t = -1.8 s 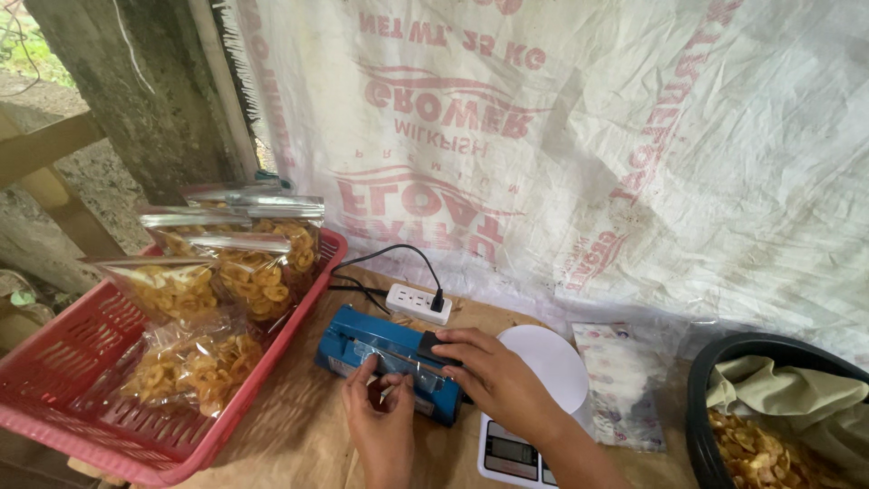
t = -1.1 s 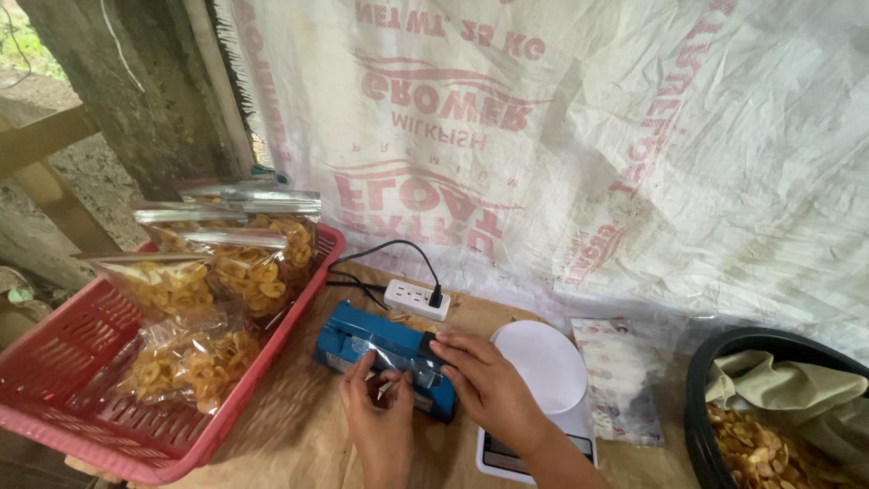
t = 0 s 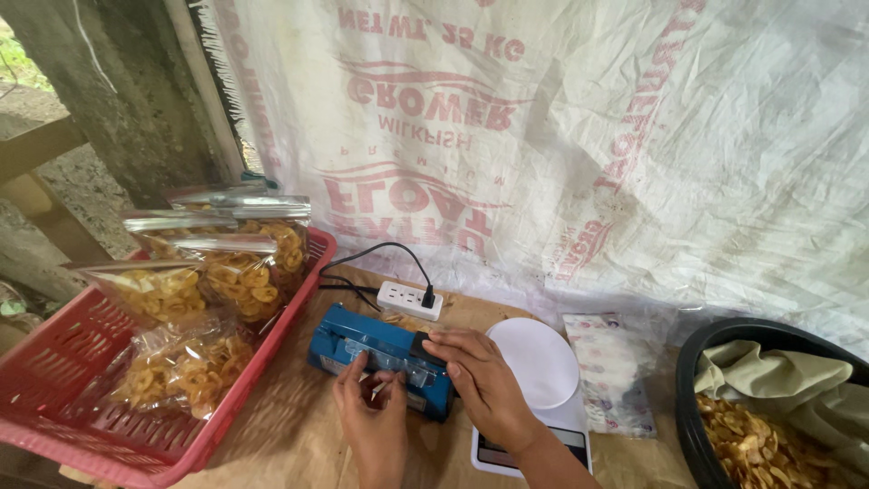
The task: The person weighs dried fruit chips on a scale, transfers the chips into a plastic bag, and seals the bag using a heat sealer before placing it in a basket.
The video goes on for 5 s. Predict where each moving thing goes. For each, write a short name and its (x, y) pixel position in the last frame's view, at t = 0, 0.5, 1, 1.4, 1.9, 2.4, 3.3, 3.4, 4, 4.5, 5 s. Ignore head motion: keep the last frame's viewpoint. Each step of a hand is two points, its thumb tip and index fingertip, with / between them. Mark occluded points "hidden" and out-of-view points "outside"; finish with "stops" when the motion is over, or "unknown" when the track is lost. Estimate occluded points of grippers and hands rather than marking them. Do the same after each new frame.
blue heat sealer lever with black grip: (387, 337) (376, 329) (375, 321) (382, 333) (385, 336) (382, 337) (385, 338) (385, 338) (381, 325) stops
small clear bag of chips: (383, 371) (384, 366) (384, 368) (382, 371) (379, 372) (376, 378) (380, 371) (381, 372) (389, 370) (557, 358) (566, 368)
left hand: (401, 378)/(367, 353) (400, 367)/(364, 344) (401, 371)/(366, 349) (399, 374)/(363, 348) (401, 374)/(362, 349) (372, 372)/(369, 373) (391, 363)/(397, 375) (391, 364)/(397, 376) (392, 364)/(400, 373) (555, 321)/(559, 337) (570, 352)/(570, 337)
right hand: (451, 364)/(428, 346) (431, 356)/(415, 329) (419, 344)/(405, 317) (429, 366)/(417, 338) (435, 372)/(422, 345) (434, 371)/(423, 346) (436, 370)/(423, 348) (436, 372)/(423, 348) (423, 352)/(415, 313) (536, 377)/(533, 349) (572, 364)/(557, 346)

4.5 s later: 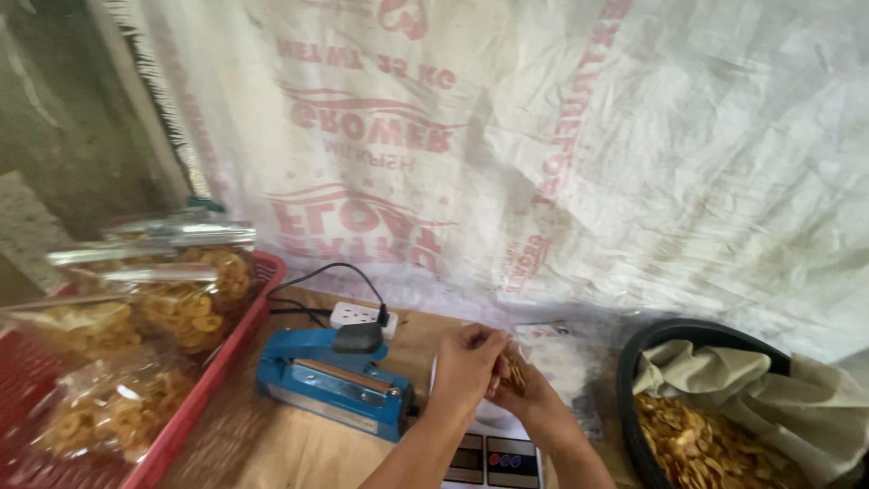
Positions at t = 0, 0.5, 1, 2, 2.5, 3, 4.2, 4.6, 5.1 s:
small clear bag of chips: (508, 368) (517, 377) (524, 383) (533, 382) (536, 382) (510, 378) hidden hidden hidden
left hand: (502, 332)/(507, 348) (519, 362)/(520, 348) (523, 365)/(526, 355) (534, 370)/(539, 360) (529, 368)/(535, 353) (491, 370)/(501, 365) (537, 351)/(546, 326) (520, 340)/(527, 324) (551, 370)/(549, 338)
right hand: (490, 389)/(487, 361) (523, 373)/(509, 356) (532, 378)/(517, 363) (551, 374)/(540, 367) (551, 374)/(539, 366) (599, 371)/(573, 361) (569, 384)/(586, 363) (568, 370)/(566, 367) (579, 377)/(563, 385)

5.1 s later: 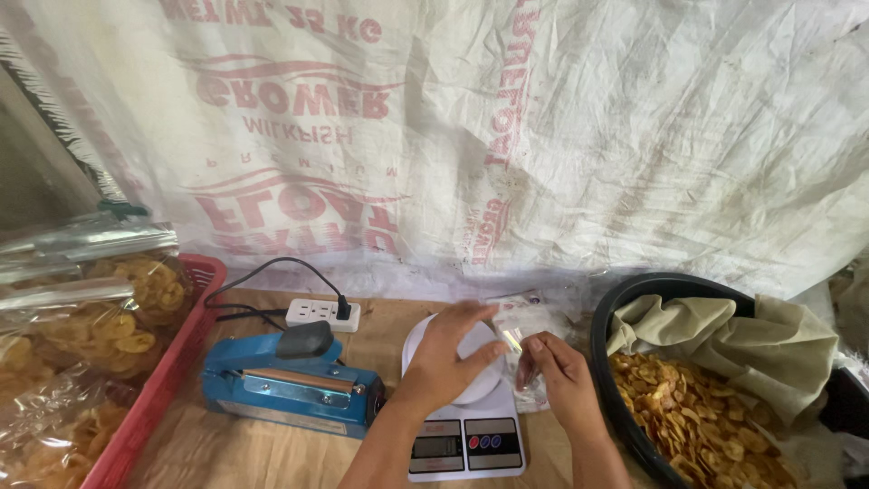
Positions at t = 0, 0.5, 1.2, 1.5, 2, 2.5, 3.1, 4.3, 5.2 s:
small clear plastic bag: (513, 345) (501, 335) (491, 355) (509, 366) (508, 357) (532, 349) (576, 352) (560, 361) (559, 361)
beige cloth liner: (735, 337) (735, 337) (735, 337) (735, 337) (735, 337) (735, 337) (735, 337) (735, 337) (748, 365)
left hand: (499, 342)/(494, 309) (474, 324)/(475, 318) (489, 333)/(482, 340) (511, 355)/(500, 357) (507, 347)/(498, 346) (522, 331)/(512, 328) (566, 343)/(568, 335) (535, 354)/(552, 341) (540, 356)/(558, 337)
right hand: (533, 342)/(518, 353) (536, 341)/(533, 326) (541, 335)/(571, 311) (517, 344)/(521, 336) (526, 357)/(516, 335) (554, 345)/(547, 324) (643, 397)/(648, 368) (680, 388)/(662, 376) (769, 355)/(782, 352)

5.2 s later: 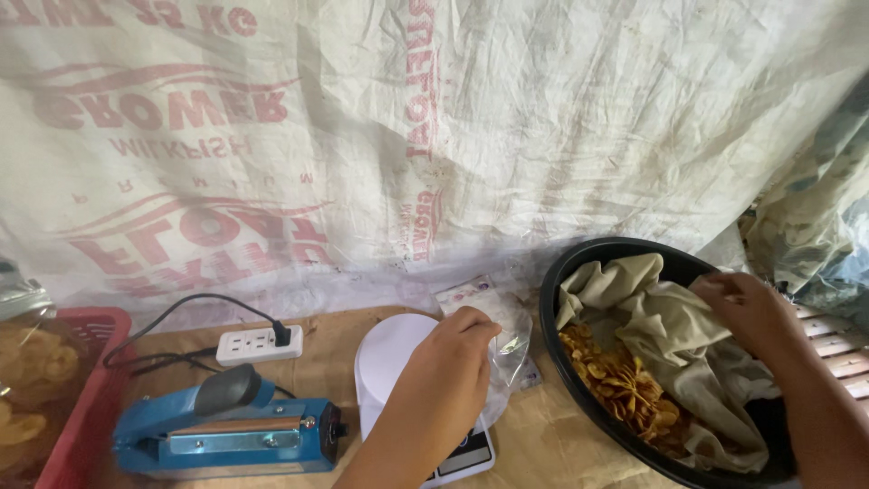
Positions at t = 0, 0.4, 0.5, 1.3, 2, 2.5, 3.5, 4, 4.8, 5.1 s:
small clear plastic bag: (504, 359) (502, 358) (501, 357) (494, 350) (495, 350) (493, 351) (489, 357) (486, 354) (480, 351) (484, 345)
beige cloth liner: (676, 326) (672, 326) (682, 330) (713, 337) stops
handful of dried fruit chips: hidden hidden hidden hidden hidden (639, 343) (496, 306) (482, 299) (479, 309) (484, 361)
left hand: (484, 358)/(499, 333) (479, 358)/(493, 333) (474, 358)/(488, 333) (468, 352)/(480, 325) (469, 356)/(483, 328) (465, 354)/(481, 330) (478, 342)/(476, 305) (472, 335)/(466, 290) (477, 341)/(468, 289) (480, 340)/(468, 291)
right hand: (692, 302)/(702, 297) (702, 358)/(703, 357) (732, 340)/(736, 334) (645, 391)/(670, 399) (634, 343)/(652, 341) (640, 347)/(632, 336) (481, 305)/(484, 280) (478, 306)/(477, 270) (477, 319)/(475, 290) (476, 293)/(479, 268)

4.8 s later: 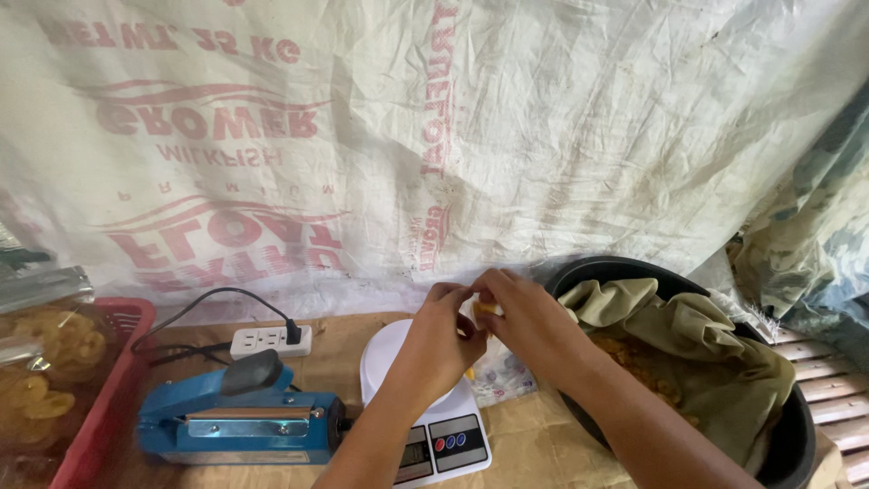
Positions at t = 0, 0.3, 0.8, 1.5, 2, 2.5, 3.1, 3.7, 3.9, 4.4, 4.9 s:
small clear plastic bag: (485, 346) (488, 341) (476, 329) (483, 335) (496, 347) (487, 345) (485, 346) (447, 331) (420, 343) (414, 361) (414, 361)
handful of dried fruit chips: (485, 308) (488, 356) (475, 353) (479, 362) (490, 376) hidden hidden hidden hidden hidden hidden
handful of dried fruit chips: hidden hidden hidden (635, 361) (544, 302) (490, 305) hidden hidden hidden hidden hidden
left hand: (482, 337)/(476, 290) (486, 336)/(476, 293) (469, 324)/(458, 276) (475, 331)/(468, 285) (491, 345)/(487, 300) (484, 333)/(478, 292) (476, 328)/(472, 292) (410, 344)/(416, 314) (393, 388)/(396, 352) (385, 411)/(397, 382) (379, 403)/(395, 388)
right hand: (483, 317)/(482, 291) (483, 293)/(486, 271) (610, 403)/(606, 362) (631, 355)/(628, 350) (550, 306)/(544, 281) (485, 315)/(485, 286) (497, 345)/(495, 336) (477, 317)/(475, 314) (468, 356)/(456, 345) (565, 362)/(559, 345) (662, 365)/(657, 340)

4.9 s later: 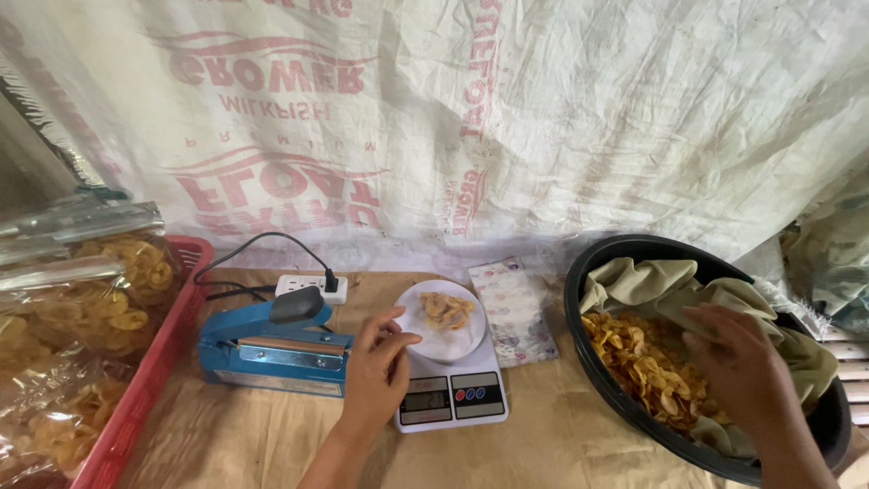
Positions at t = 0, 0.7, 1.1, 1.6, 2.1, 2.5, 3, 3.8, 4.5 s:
small clear plastic bag: (443, 316) (443, 316) (443, 316) (443, 316) (443, 316) (443, 316) (439, 324) (459, 351) (474, 324)
pinch of dried fruit chips: hidden (659, 354) (650, 327) (440, 328) (441, 342) (441, 342) hidden hidden hidden
left hand: (402, 353)/(417, 339) (417, 370)/(433, 352) (417, 368)/(433, 349) (399, 362)/(414, 335) (398, 364)/(411, 347) (408, 373)/(424, 356) (412, 377)/(436, 354) (422, 350)/(425, 341) (460, 306)/(458, 294)
right hand: (687, 344)/(685, 320) (658, 374)/(666, 370) (646, 342)/(646, 345) (457, 353)/(448, 331) (501, 355)/(509, 348) (572, 335)/(573, 322) (479, 377)/(451, 341) (495, 344)/(506, 346) (511, 306)/(510, 303)

